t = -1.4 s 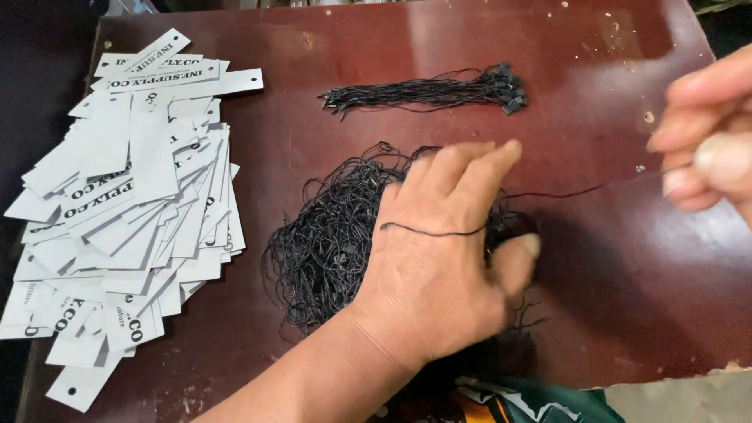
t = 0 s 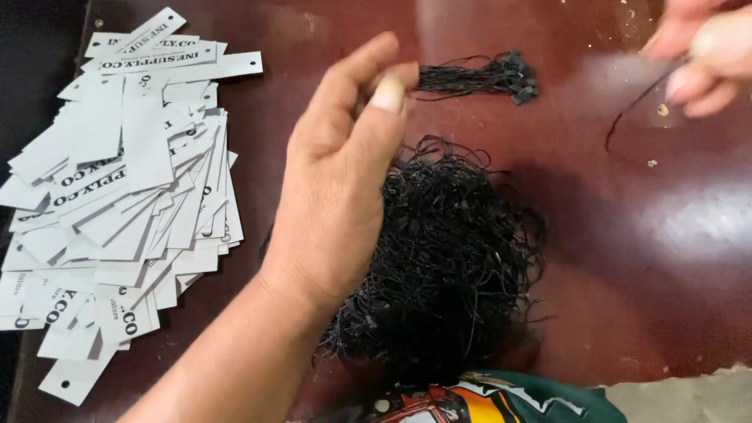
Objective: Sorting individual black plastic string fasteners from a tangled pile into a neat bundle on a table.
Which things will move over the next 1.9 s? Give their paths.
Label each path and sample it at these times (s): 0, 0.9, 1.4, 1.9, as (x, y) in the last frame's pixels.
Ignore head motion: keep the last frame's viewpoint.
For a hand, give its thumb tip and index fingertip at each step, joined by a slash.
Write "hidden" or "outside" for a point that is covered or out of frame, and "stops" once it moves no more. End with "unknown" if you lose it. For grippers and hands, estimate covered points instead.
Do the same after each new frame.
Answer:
black plastic string fastener: (642, 95) (435, 72) stops
left hand: (398, 90)/(401, 44) (336, 78)/(327, 107) (325, 82)/(332, 96) (330, 91)/(340, 98)
right hand: (674, 83)/(645, 59) (541, 59)/(537, 76) (533, 62)/(535, 58) (531, 58)/(526, 56)

